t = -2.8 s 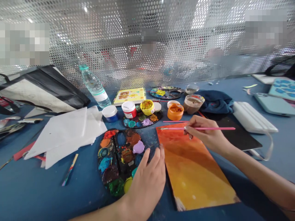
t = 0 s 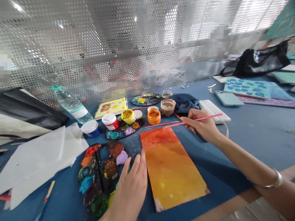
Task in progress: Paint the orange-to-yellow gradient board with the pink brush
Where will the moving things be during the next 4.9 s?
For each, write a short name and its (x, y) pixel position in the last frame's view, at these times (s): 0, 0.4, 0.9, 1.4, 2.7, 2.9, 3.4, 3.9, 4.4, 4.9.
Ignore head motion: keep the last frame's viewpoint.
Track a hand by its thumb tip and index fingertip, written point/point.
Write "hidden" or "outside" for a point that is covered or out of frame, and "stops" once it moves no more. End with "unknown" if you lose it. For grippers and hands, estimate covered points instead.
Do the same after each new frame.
pink flat paintbrush: (193, 121) (197, 120) (207, 118) (206, 119) (105, 133) (132, 122) (223, 210) outside outside outside
left hand: (139, 175)/(147, 161) (138, 176)/(146, 160) (138, 175)/(147, 160) (139, 176)/(147, 160) (143, 175)/(146, 167) (141, 177)/(147, 164) (141, 173)/(146, 158) stops
right hand: (181, 118)/(192, 123) (186, 117)/(196, 122) (192, 115)/(202, 121) (191, 117)/(202, 122) (96, 134)/(103, 136) (127, 117)/(133, 123) (210, 207)/(224, 220) (205, 220)/outside outside outside

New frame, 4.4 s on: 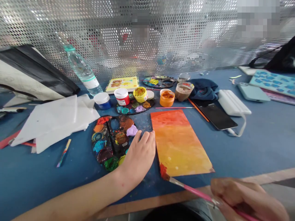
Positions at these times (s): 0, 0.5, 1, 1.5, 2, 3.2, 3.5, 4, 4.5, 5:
pink flat paintbrush: (214, 201) (222, 196) (250, 180) (274, 165) (275, 159) (194, 68) (195, 69) (215, 59) (228, 55) (226, 56)
right hand: (212, 193)/(237, 216) (213, 188)/(235, 206) unknown

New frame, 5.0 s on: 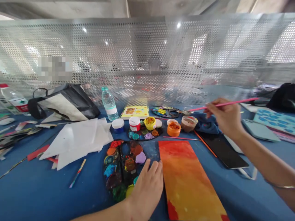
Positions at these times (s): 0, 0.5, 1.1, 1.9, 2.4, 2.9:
pink flat paintbrush: (221, 105) (161, 114) (159, 110) (164, 104) (247, 211) outside
right hand: (205, 104)/(207, 110) (155, 114)/(157, 117) (152, 111)/(152, 109) (159, 99)/(159, 100) (222, 193)/(243, 211) outside

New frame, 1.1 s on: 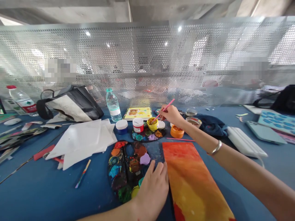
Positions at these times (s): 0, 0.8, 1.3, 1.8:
pink flat paintbrush: (163, 111) (168, 105) (259, 213) outside
left hand: (163, 177)/(169, 169) (163, 176)/(170, 168) (163, 176)/(168, 165) (163, 176)/(168, 164)
right hand: (156, 112)/(156, 110) (163, 100)/(163, 101) (231, 194)/(254, 213) outside

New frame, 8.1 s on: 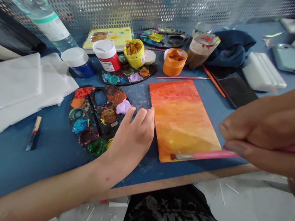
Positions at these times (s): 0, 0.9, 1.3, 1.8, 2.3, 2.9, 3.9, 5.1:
pink flat paintbrush: hidden (227, 119) (238, 124) (237, 112) (233, 106) hidden (245, 119) outside

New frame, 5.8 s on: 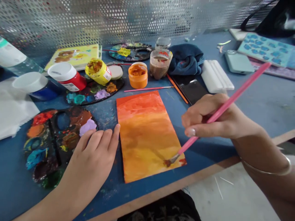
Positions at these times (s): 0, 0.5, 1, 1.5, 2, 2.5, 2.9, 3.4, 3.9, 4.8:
pink flat paintbrush: (218, 114) (223, 108) (220, 102) (213, 105) (225, 93) (226, 95) (224, 82) (91, 25) (76, 18) (96, 6)
right hand: (189, 136)/(218, 132) (197, 124)/(207, 133) (187, 122)/(210, 131) (188, 121)/(205, 131) (200, 105)/(206, 125) (195, 110)/(210, 128) (220, 75)/(206, 85) (84, 45)/(84, 52) (75, 42)/(79, 48) (85, 21)/(89, 33)

